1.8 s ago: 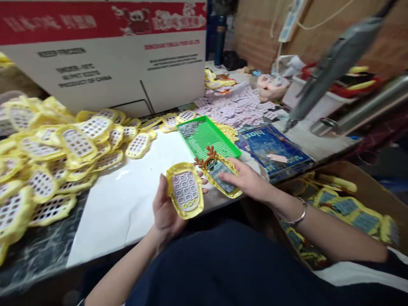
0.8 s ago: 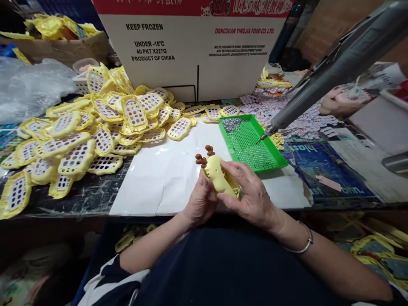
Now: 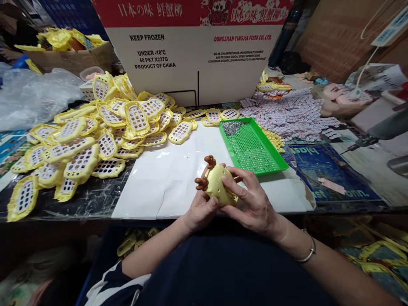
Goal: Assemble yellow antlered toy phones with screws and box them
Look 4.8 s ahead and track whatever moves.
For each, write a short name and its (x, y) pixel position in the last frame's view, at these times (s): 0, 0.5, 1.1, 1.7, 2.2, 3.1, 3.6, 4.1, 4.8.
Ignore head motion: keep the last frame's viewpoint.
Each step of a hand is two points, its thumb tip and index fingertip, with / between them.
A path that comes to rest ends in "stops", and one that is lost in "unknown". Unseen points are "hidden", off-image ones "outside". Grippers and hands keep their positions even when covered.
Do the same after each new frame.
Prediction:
yellow toy phone back shell with brown antlers: (219, 185) (217, 187) (219, 180) (223, 182) (223, 182) (221, 196) (223, 184) (220, 179) (228, 191)
left hand: (217, 196)/(222, 168) (217, 185)/(213, 171) (216, 171)/(213, 166) (214, 180)/(213, 162) (214, 185)/(217, 164) (217, 187)/(216, 179) (218, 176)/(217, 172) (224, 176)/(217, 164) (223, 190)/(224, 178)
right hand: (223, 202)/(221, 177) (226, 194)/(222, 168) (213, 199)/(219, 168) (223, 195)/(221, 164) (222, 198)/(221, 166) (226, 183)/(221, 182) (225, 182)/(223, 162) (217, 194)/(223, 163) (230, 184)/(232, 182)

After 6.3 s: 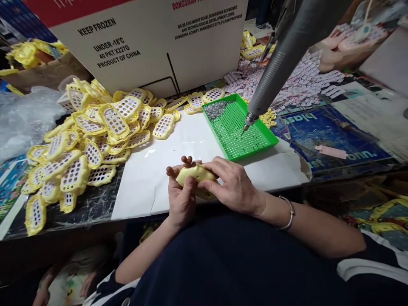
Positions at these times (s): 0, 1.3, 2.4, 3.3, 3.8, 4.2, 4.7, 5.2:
yellow toy phone back shell with brown antlers: (196, 179) (202, 172) (206, 175) (198, 185) (189, 187) (192, 179) (189, 173) (196, 171)
left hand: (191, 176)/(186, 168) (204, 180)/(202, 168) (207, 179)/(206, 172) (205, 193)/(200, 182) (202, 191)/(196, 181) (191, 185)/(179, 178) (177, 172)/(167, 165) (187, 162)/(190, 164)
right hand: (196, 181)/(200, 172) (216, 163)/(221, 138) (209, 170)/(207, 167) (203, 188)/(199, 178) (193, 187)/(194, 183) (197, 180)/(199, 173) (207, 169)/(206, 166) (203, 177)/(197, 167)

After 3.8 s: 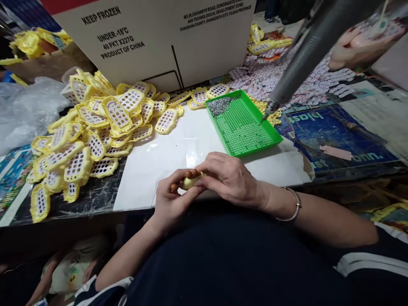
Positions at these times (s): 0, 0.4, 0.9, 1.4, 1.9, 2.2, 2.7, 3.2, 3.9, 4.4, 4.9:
yellow toy phone back shell with brown antlers: (192, 182) (194, 174) (192, 168) (199, 166) (195, 171) (204, 174) (201, 171) (200, 175) (210, 165) stops
grey electric screwdriver: (307, 55) (307, 55) (307, 55) (307, 55) (307, 55) (307, 55) (307, 55) (307, 55) (257, 22) (248, 43) (257, 25)
left hand: (204, 186)/(198, 176) (193, 180)/(182, 172) (180, 167)/(170, 159) (190, 157)/(193, 159) (194, 176)/(177, 153) (205, 177)/(206, 167) (204, 176)/(197, 161) (194, 158)/(197, 155) (211, 152)/(211, 146) (212, 151)/(211, 149) (208, 150)/(204, 148)
right hand: (195, 181)/(197, 178) (200, 175)/(202, 168) (210, 164)/(209, 161) (206, 173)/(200, 162) (204, 177)/(200, 164) (208, 181)/(199, 168) (210, 174)/(202, 166) (266, 137)/(263, 95) (224, 57)/(230, 54) (219, 70)/(226, 68) (220, 53)/(228, 48)

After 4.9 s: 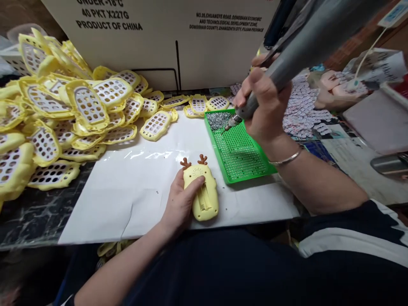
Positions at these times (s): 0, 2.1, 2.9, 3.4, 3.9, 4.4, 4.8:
grey electric screwdriver: (303, 55) hidden (269, 70) (309, 58) (276, 110) (282, 102) (317, 41)
left hand: (205, 175)/(199, 169) (206, 173)/(200, 165) (206, 175)/(203, 169) (209, 179)/(203, 169) (208, 181)/(203, 169) (210, 181)/(206, 174) (200, 173)/(199, 162)

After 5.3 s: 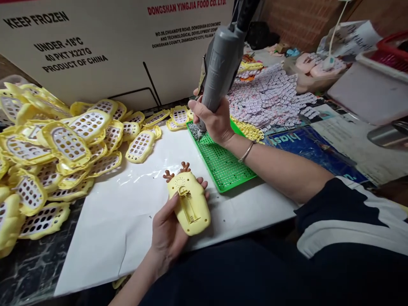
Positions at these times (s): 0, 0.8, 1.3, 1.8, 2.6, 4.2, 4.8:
yellow toy phone back shell with brown antlers: (189, 202) (183, 197) (182, 198) (183, 197) (179, 199) (174, 202) (124, 238)
grey electric screwdriver: (219, 75) (256, 101) (273, 128) (239, 97) (215, 75) hidden (280, 136)
left hand: (181, 190)/(189, 174) (163, 183)/(177, 172) (161, 183)/(174, 176) (168, 183)/(177, 175) (168, 186)/(179, 178) (173, 186)/(177, 179) (116, 220)/(134, 204)

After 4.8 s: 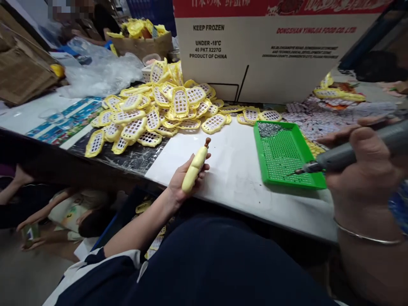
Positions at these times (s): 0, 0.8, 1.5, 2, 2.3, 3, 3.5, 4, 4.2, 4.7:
grey electric screwdriver: (367, 149) outside outside stops
yellow phone front shell with empty button holes: (214, 123) (214, 123) (219, 130) (222, 137) (220, 135) (231, 144) (230, 145) (230, 145) (230, 145) (222, 146)
pale lilac button keypad: hidden hidden hidden hidden hidden (385, 182) (403, 220) (314, 191) (302, 181) (295, 184)
left hand: (196, 156)/(209, 152) (195, 165)/(198, 156) (218, 137)/(219, 131) (229, 144)/(217, 140) (226, 143)/(213, 134) (236, 150)/(224, 140) (291, 183)/(281, 176) (325, 208)/(306, 205) (314, 197)/(296, 195) (214, 140)/(230, 145)
right hand: (345, 129)/(370, 124) (394, 132)/outside (363, 162)/(356, 159) (346, 172)/(348, 173) (340, 158)/(338, 155) (377, 176)/(376, 169) (407, 212)/outside (344, 186)/(319, 175) (326, 187)/(311, 184) (306, 180)/(302, 179)

